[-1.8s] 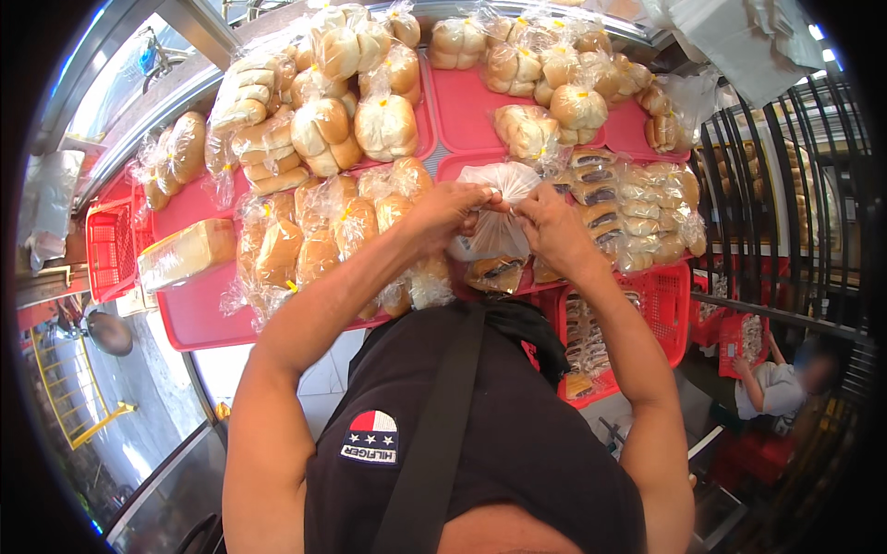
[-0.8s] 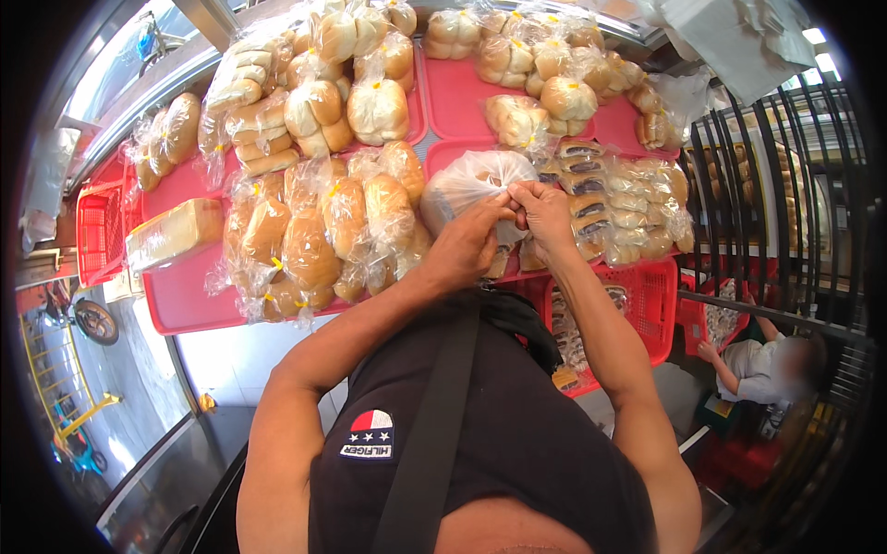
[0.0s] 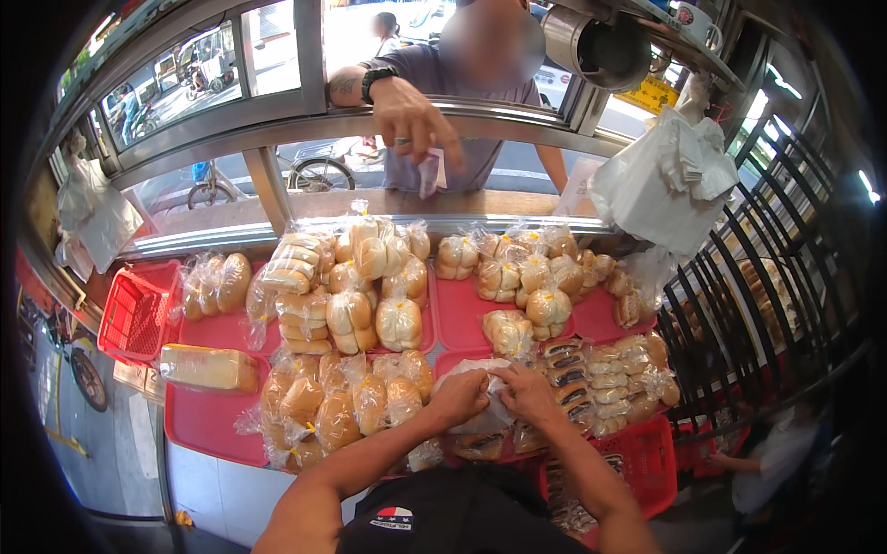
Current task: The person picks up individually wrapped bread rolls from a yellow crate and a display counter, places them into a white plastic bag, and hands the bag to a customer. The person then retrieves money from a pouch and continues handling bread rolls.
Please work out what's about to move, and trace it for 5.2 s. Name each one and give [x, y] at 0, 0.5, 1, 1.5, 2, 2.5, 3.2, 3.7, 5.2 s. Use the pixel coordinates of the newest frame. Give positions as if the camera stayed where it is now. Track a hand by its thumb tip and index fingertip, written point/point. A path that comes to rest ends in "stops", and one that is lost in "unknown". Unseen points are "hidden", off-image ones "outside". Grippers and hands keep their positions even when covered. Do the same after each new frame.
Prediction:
white plastic bag of bread: [478, 392] [484, 373] [539, 159] [484, 94] [497, 98] hidden hidden hidden hidden
purple banknote: [431, 170] [431, 170] [400, 183] [394, 206] [395, 239] [439, 363] [451, 501] outside outside
left hand: [486, 394]/[480, 387] [446, 299]/[437, 282] [429, 197]/[411, 182] [411, 221]/[408, 213] [409, 240]/[420, 253] [458, 352]/[464, 348] [460, 480]/[482, 474] outside outside
right hand: [502, 386]/[500, 376] [524, 353]/[523, 342] [582, 120]/[583, 109] [513, 38]/[518, 33] [505, 42]/[511, 28] [484, 328]/[472, 320] [473, 525]/[473, 515] outside outside

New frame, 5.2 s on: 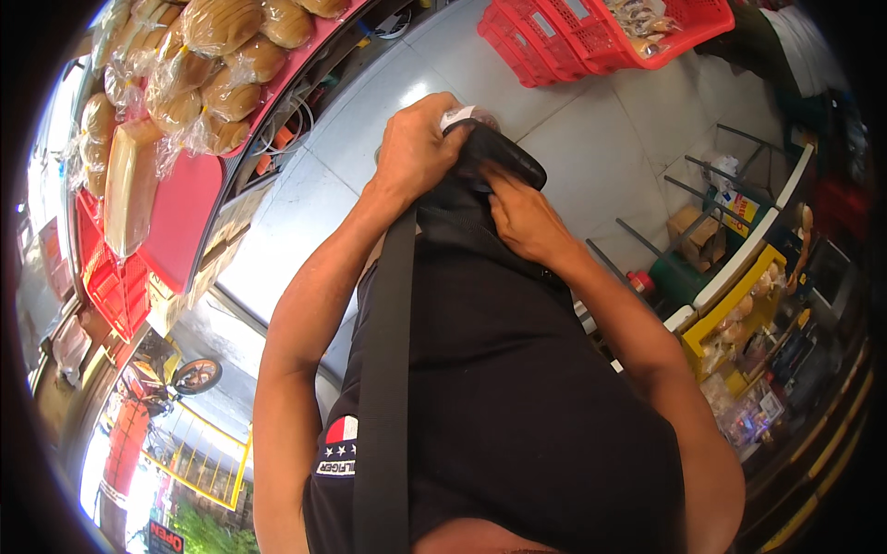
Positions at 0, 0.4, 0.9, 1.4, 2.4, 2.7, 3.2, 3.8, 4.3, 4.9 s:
purple banknote: [457, 119] [453, 127] [441, 139] [329, 88] outside outside hidden [228, 48] [379, 44] [559, 184]
left hand: [470, 128]/[460, 118] [456, 132]/[449, 120] [448, 152]/[437, 137] [374, 118]/[373, 100] outside outside outside [228, 90]/[256, 80] [381, 151]/[369, 131] [524, 185]/[521, 139]
right hand: [493, 198]/[487, 169] [476, 180]/[469, 165] [467, 173]/[464, 172] [437, 126]/[433, 111] unknown

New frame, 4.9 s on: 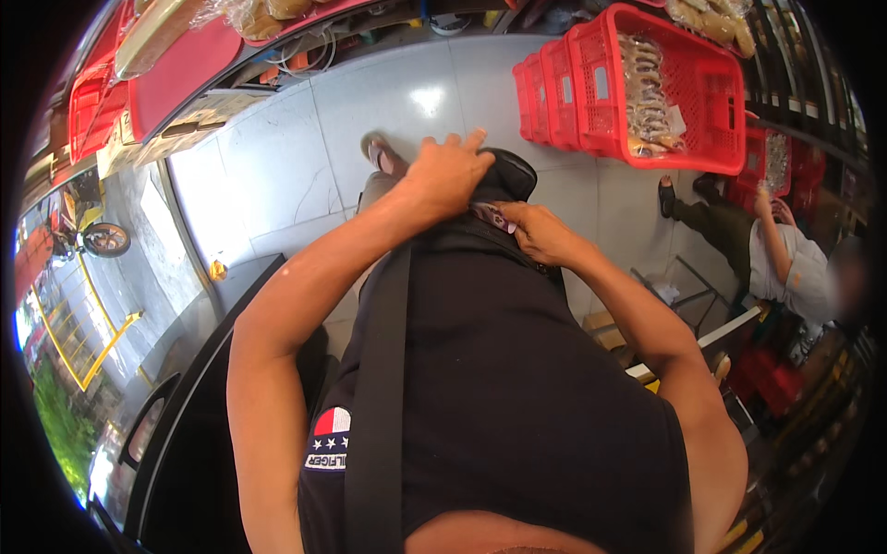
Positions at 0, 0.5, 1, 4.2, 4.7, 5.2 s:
left hand: [463, 202]/[483, 164] [473, 158]/[482, 147] [467, 128]/[474, 116] unknown
right hand: [513, 226]/[484, 214] [480, 210]/[471, 200] [459, 170]/[453, 160] [428, 136]/[438, 132] [488, 122]/[497, 123] [479, 84]/[489, 92]

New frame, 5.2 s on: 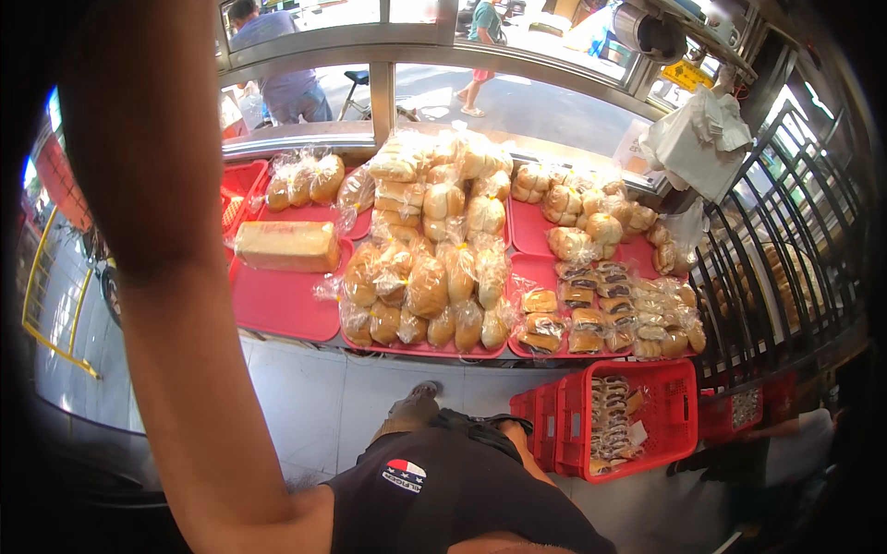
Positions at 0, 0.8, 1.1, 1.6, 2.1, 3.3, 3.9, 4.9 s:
metal-framed sliding window pane: hidden outside outside outside [323, 0] [347, 2] hidden hidden
left hand: outside [500, 26]/[472, 9] [446, 35]/[438, 22] [481, 44]/[476, 29] [384, 19]/[383, 4] [367, 41]/[363, 30] [500, 28]/[502, 17] [487, 460]/[491, 455]
right hand: [488, 427]/[493, 431] [479, 423]/[487, 436] [476, 408]/[484, 421] [475, 413]/[480, 424] [488, 410]/[493, 415] [380, 65]/[389, 62] [445, 548]/[457, 553] [422, 550]/[418, 550]

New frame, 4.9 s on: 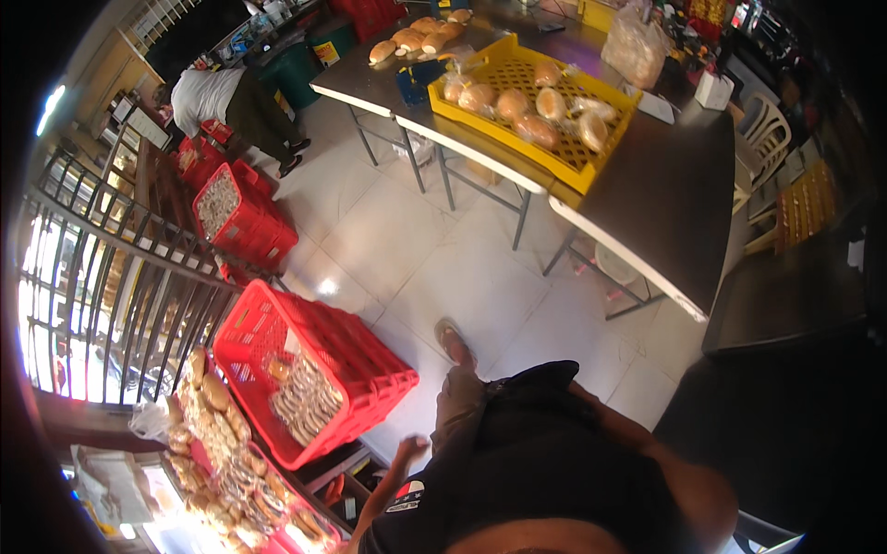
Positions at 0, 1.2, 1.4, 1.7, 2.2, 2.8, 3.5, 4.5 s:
wrapped golden bread roll: [513, 105] [513, 105] [513, 105] [513, 105] [513, 105] [513, 95] [493, 109] [495, 90]
wrapped golden bread roll: [536, 132] [536, 132] [536, 132] [536, 132] [536, 132] [536, 132] [532, 122] [505, 98]
wrapped pale bread roll: [550, 104] [550, 104] [550, 104] [550, 104] [550, 104] [550, 104] [550, 104] [531, 115]
left hand: [433, 439]/[428, 436] [422, 106]/[426, 100] [462, 84]/[468, 74] [465, 100]/[473, 91] [459, 89]/[468, 84] [471, 110]/[495, 105] [495, 115]/[511, 110] [538, 112]/[546, 113]
right hand: [553, 387]/[558, 382] [495, 108]/[506, 104] [484, 106]/[500, 101] [468, 107]/[497, 101] [479, 108]/[506, 101] [506, 97]/[523, 99] [527, 132]/[542, 124] [527, 128]/[540, 118]

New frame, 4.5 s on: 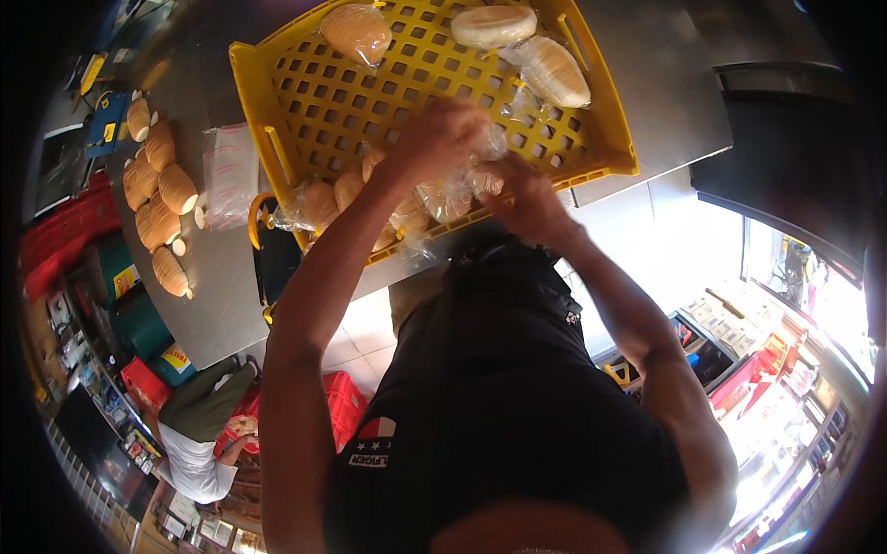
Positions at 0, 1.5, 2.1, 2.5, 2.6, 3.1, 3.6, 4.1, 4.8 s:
wrapped pale bread roll: [484, 157] [488, 171] [487, 179] stops
wrapped pale bread roll: [554, 72] [513, 96] [520, 143] [520, 150] [520, 151] [521, 164] stops
wrapped pale bread roll: [492, 25] [492, 25] [492, 25] [492, 25] [492, 25] [492, 25] [494, 26] [499, 75] [490, 85]
left hand: [481, 138]/[474, 114] [487, 165]/[478, 127] [511, 145]/[512, 119] [514, 140]/[516, 129] [516, 142]/[515, 130] [524, 177]/[510, 123] [534, 168]/[526, 142] [505, 89]/[505, 72] [485, 94]/[490, 97]
right hand: [501, 181]/[499, 148] [495, 111]/[511, 63] [509, 144]/[528, 101] [509, 152]/[523, 104] [508, 153]/[524, 104] [535, 167]/[535, 133] [508, 55]/[489, 13] [503, 100]/[504, 65] [494, 110]/[501, 73]

